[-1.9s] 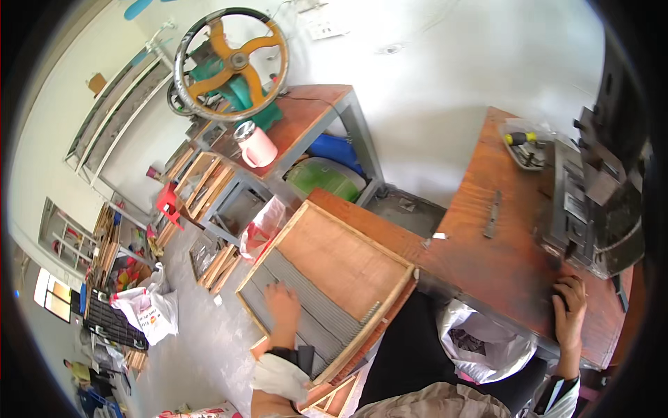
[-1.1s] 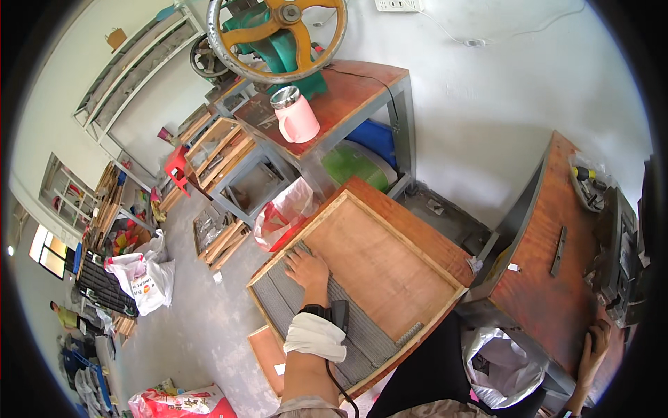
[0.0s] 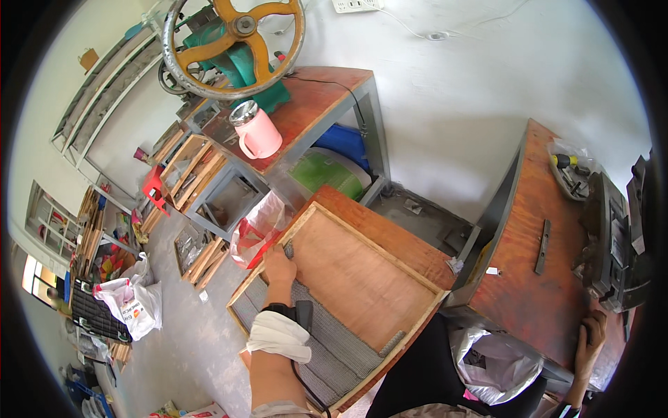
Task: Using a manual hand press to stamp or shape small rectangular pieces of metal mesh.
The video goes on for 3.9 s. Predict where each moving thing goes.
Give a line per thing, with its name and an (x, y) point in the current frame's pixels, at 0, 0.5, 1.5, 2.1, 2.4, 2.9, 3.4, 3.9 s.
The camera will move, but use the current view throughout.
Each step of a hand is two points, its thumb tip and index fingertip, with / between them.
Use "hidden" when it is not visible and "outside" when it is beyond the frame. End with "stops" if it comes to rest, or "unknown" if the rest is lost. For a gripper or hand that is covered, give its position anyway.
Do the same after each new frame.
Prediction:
bunch of small gray metal strips: (287, 252) (289, 248) (313, 236) (313, 239) (311, 239) (308, 241) (321, 242) (322, 246)
left hand: (285, 258)/(280, 245) (287, 254)/(284, 248) (320, 243)/(309, 238) (323, 249)/(309, 235) (316, 249)/(304, 234) (308, 251)/(301, 239) (322, 249)/(314, 239) (327, 254)/(317, 239)
right hand: (584, 331)/(587, 325) (584, 332)/(587, 326) (582, 333)/(585, 327) (581, 332)/(585, 328) (580, 333)/(584, 328) (502, 353)/(497, 345) (336, 253)/(329, 249) (328, 246)/(323, 239)

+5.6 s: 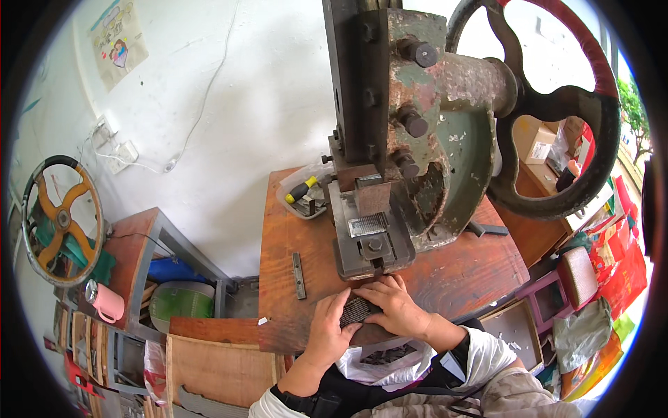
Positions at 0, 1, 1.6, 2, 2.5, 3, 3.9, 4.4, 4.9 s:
bunch of small gray metal strips: (356, 310) (355, 312) (356, 311) (328, 303) (344, 264) (358, 227) (371, 223) stops
left hand: (361, 326)/(349, 293) (351, 325)/(340, 287) (354, 325)/(347, 301) (337, 308)/(322, 295) (364, 219)/(348, 221) (344, 226)/(342, 219) (357, 228)/(354, 217) (360, 232)/(359, 224) (357, 233)/(355, 224)
right hand: (368, 321)/(356, 289) (361, 324)/(349, 293) (361, 334)/(361, 290) (396, 320)/(394, 295) (392, 325)/(386, 306) (402, 301)/(400, 286) (374, 236)/(393, 221) (411, 242)/(426, 221) (577, 34)/(571, 34)

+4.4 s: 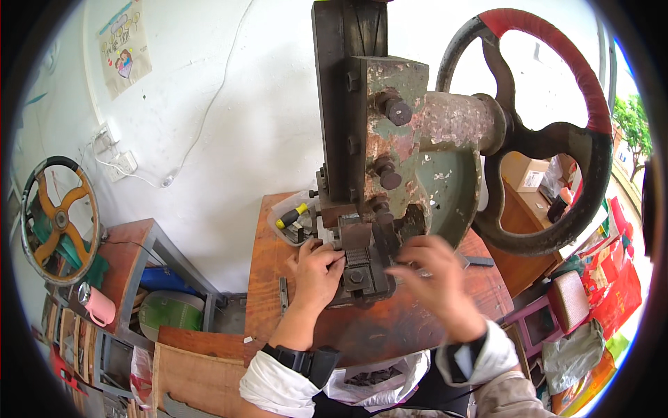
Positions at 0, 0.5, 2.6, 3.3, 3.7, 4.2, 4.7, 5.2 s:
bunch of small gray metal strips: (356, 257) (352, 256) (327, 338) (368, 331) (332, 362) hidden hidden hidden
left hand: (343, 262)/(342, 255) (340, 264)/(338, 254) (329, 349)/(316, 333) (372, 337)/(358, 324) (315, 350)/(342, 356) (304, 390)/(302, 386) (174, 404)/(168, 393) (178, 412)/(167, 400)
right hand: (388, 277)/(404, 258) (572, 63)/(565, 62) (489, 325)/(493, 299) (388, 330)/(383, 308) (392, 324)/(391, 310) (401, 325)/(398, 316) (417, 311)/(413, 307) (426, 303)/(422, 299)

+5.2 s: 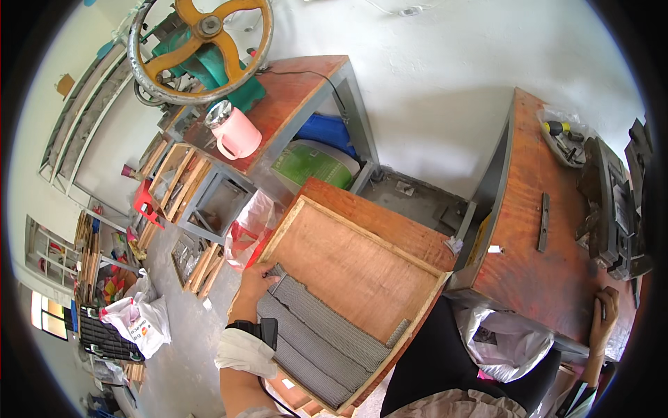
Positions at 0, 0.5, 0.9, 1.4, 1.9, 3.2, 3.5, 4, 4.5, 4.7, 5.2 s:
bunch of small gray metal strips: (276, 272) (274, 274) (280, 258) (608, 198) hidden (619, 220) (619, 220) (620, 222) (618, 226) (618, 217) (618, 222)
left hand: (278, 282)/(273, 264) (275, 284)/(272, 263) (282, 267)/(274, 258) (595, 210)/(583, 192) (612, 207)/(601, 194) (599, 211)/(606, 196) (599, 212)/(605, 194) (600, 210)/(606, 195) (599, 211)/(603, 192) (596, 212)/(600, 192) (595, 214)/(599, 198)
right hand: (600, 304)/(601, 298) (601, 304)/(601, 298) (596, 309)/(599, 303) (586, 305)/(591, 298) (581, 306)/(585, 299) (610, 226)/(625, 219) (609, 243)/(623, 227) (609, 236)/(617, 216) (609, 233)/(617, 215) (613, 235)/(620, 217) (612, 235)/(623, 213)

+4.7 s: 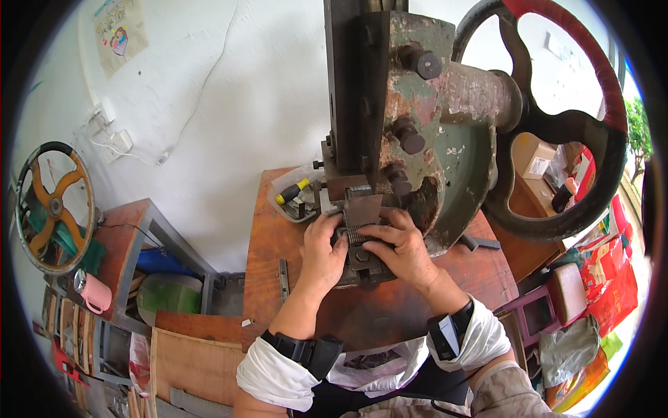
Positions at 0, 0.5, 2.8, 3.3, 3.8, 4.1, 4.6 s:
bunch of small gray metal strips: (357, 234) (359, 238) (365, 233) (358, 236) (363, 232) (365, 236) (370, 226)
black and red press handwheel: (532, 113) (532, 113) (538, 109) (522, 103) (527, 105) (531, 107) (551, 113)
left hand: (345, 240)/(342, 222) (343, 242)/(340, 228) (340, 240)/(332, 227) (339, 242)/(335, 228) (352, 239)/(349, 221) (349, 239)/(347, 220) (362, 242)/(332, 227)
right hand: (367, 248)/(362, 231) (366, 249)/(366, 225) (611, 119)/(603, 118) (597, 163)/(592, 165) unknown

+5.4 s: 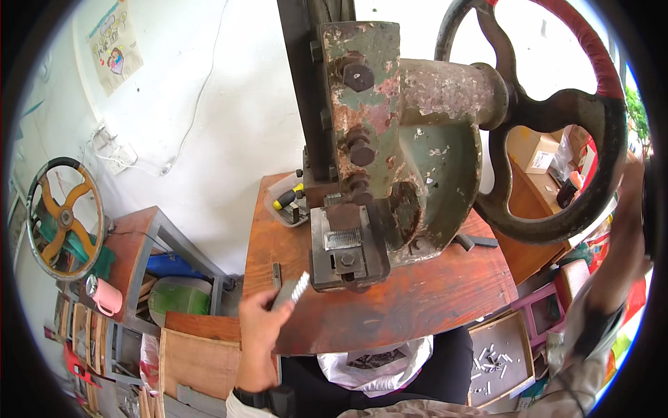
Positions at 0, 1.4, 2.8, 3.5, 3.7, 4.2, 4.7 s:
bunch of small gray metal strips: (292, 292) (364, 312) hidden hidden hidden hidden hidden
bunch of small gray metal strips: hidden hidden hidden (188, 389) (187, 390) (188, 391) (180, 377)
left hand: (294, 303)/(283, 290) (368, 318)/(353, 303) (184, 405)/(178, 402) (185, 392)/(180, 388) (190, 394)/(183, 388) (192, 397)/(183, 388) (185, 382)/(180, 380)
right hand: (571, 279)/(572, 263) (383, 310)/(383, 290) (380, 372)/(369, 366) (397, 367)/(390, 360) (397, 367)/(389, 359) (400, 370)/(392, 361) (402, 373)/(398, 364)

